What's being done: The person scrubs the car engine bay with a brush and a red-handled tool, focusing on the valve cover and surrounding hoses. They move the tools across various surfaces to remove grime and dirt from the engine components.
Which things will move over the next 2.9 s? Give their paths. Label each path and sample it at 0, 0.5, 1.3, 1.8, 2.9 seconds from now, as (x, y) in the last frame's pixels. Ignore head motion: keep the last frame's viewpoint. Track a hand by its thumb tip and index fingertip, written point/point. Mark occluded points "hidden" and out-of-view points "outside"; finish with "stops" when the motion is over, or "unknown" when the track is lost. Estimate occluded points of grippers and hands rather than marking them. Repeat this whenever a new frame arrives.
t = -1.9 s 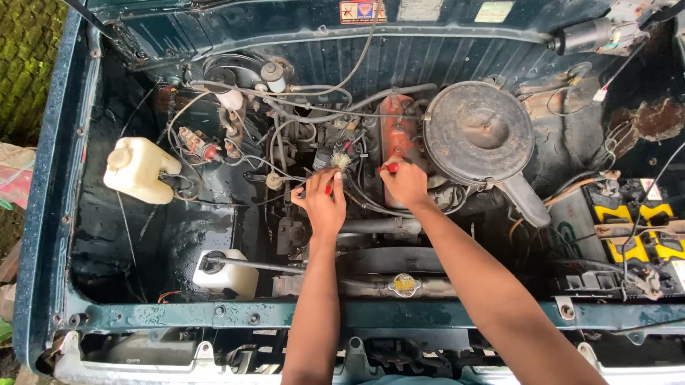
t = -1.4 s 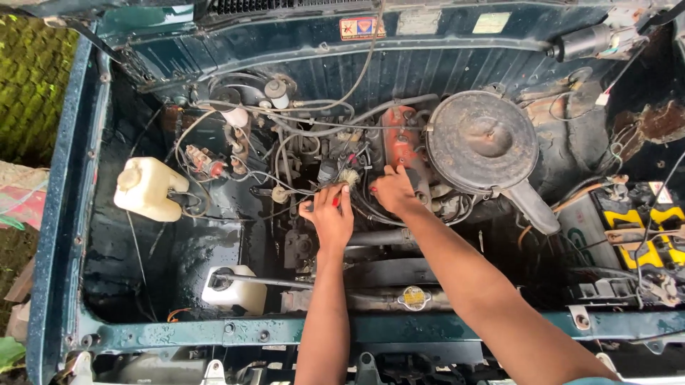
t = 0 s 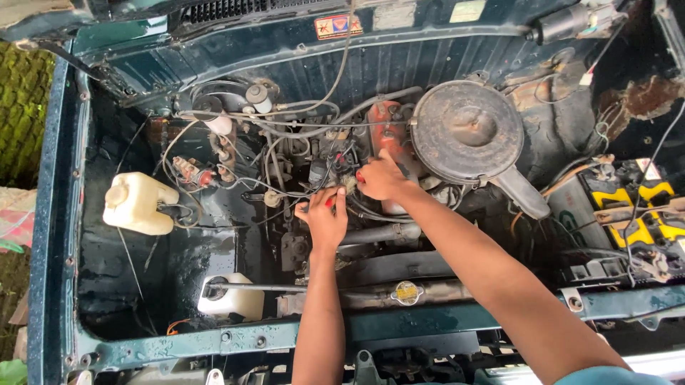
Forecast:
red-handled brush with pale bristles: (338, 197) (340, 201) (372, 201) (380, 213) (381, 215)
red-handled brush with dark bristles: (361, 179) (380, 202) (423, 212) (427, 211) (425, 217)
left hand: (339, 190)/(343, 189) (346, 196)/(348, 197) (379, 201)/(382, 196) (390, 212)/(388, 205) (390, 214)/(388, 208)
right hand: (358, 184)/(369, 188) (378, 203)/(381, 206) (417, 209)/(413, 211) (420, 206)/(415, 211) (416, 213)/(417, 213)

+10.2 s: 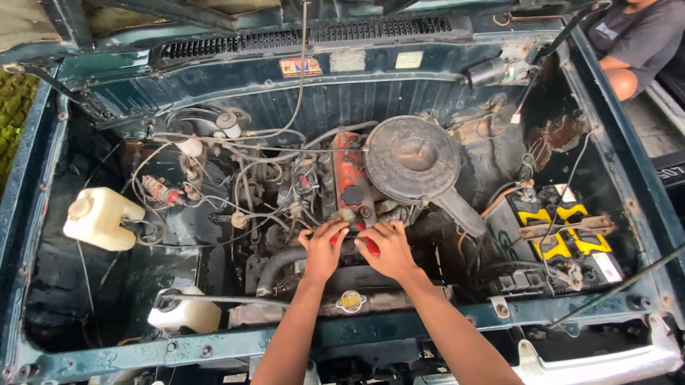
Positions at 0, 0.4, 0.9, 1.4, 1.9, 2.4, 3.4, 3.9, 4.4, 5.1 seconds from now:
red-handled brush with pale bristles: (338, 231) (332, 226) (333, 230) (334, 228) (334, 229) (332, 228) (322, 239) stops
red-handled brush with dark bristles: (367, 240) (395, 231) (389, 234) (367, 237) (368, 235) (382, 239) (426, 221) (430, 220) (421, 226) (400, 230)
left hand: (344, 227)/(345, 222) (339, 226)/(338, 216) (340, 228)/(340, 221) (340, 227)/(339, 221) (340, 227)/(340, 222) (340, 228)/(341, 222) (329, 238)/(332, 235) stops
right hand: (357, 238)/(359, 236) (389, 228)/(390, 228) (380, 231)/(377, 234) (361, 239)/(356, 238) (358, 230)/(361, 246) (375, 237)/(375, 236) (418, 215)/(416, 220) (421, 211)/(418, 218) (412, 214)/(412, 222) (395, 225)/(389, 232)

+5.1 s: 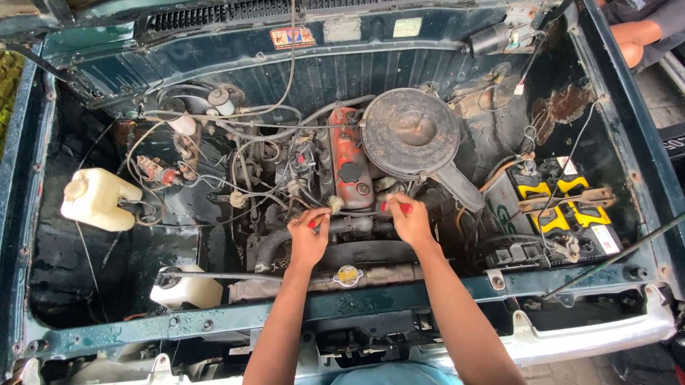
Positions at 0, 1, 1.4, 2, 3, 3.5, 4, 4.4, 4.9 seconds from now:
red-handled brush with dark bristles: (397, 206) (441, 154) (407, 160) (369, 213) (361, 215) (360, 219) (394, 203) (341, 216) (380, 183)
right hand: (392, 202)/(387, 209) (438, 150)/(429, 153) (400, 156)/(393, 157) (363, 215)/(357, 209) (356, 219)/(349, 215) (359, 223)/(356, 219) (383, 207)/(390, 216) (340, 222)/(333, 217) (375, 186)/(370, 180)

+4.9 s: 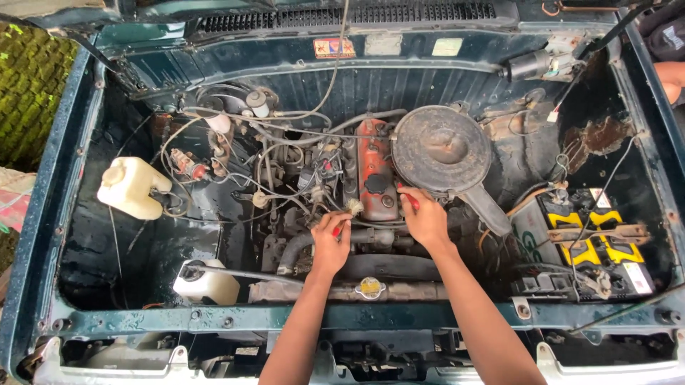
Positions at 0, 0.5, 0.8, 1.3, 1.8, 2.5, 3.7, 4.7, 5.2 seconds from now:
red-handled brush with dark bristles: (408, 197) (376, 165) (374, 157) (376, 169) (370, 159) (383, 176) (380, 214) (413, 216) (404, 219)
right hand: (403, 199)/(397, 193) (366, 172)/(371, 170) (368, 159)/(375, 166) (363, 184)/(372, 188) (360, 174)/(370, 179) (380, 179)/(375, 177) (385, 218)/(378, 212) (406, 218)/(408, 219) (405, 214)/(403, 228)

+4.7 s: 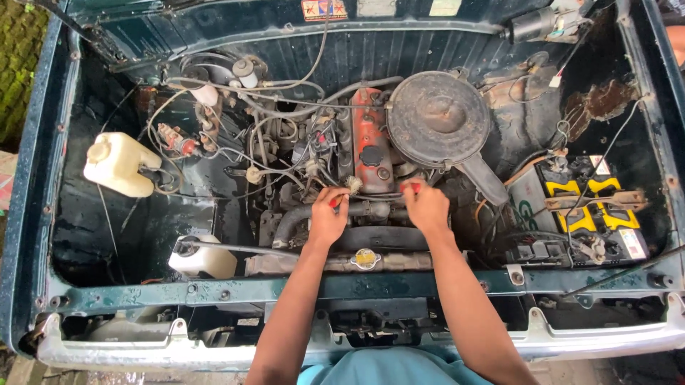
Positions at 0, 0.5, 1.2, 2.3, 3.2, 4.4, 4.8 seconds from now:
red-handled brush with dark bristles: (410, 187) (401, 190) (401, 189) (387, 202) (392, 204) (382, 222) (384, 216)
left hand: (344, 196)/(348, 192) (344, 195)/(348, 192) (348, 197)/(351, 194) (347, 196)/(351, 194) (345, 196)/(350, 193) (354, 205)/(359, 200) (354, 206)/(359, 201)
right hand: (403, 189)/(405, 190) (401, 185)/(399, 199) (404, 180)/(393, 189) (386, 201)/(387, 211) (391, 192)/(384, 209) (378, 226)/(374, 227) (381, 223)/(373, 220)

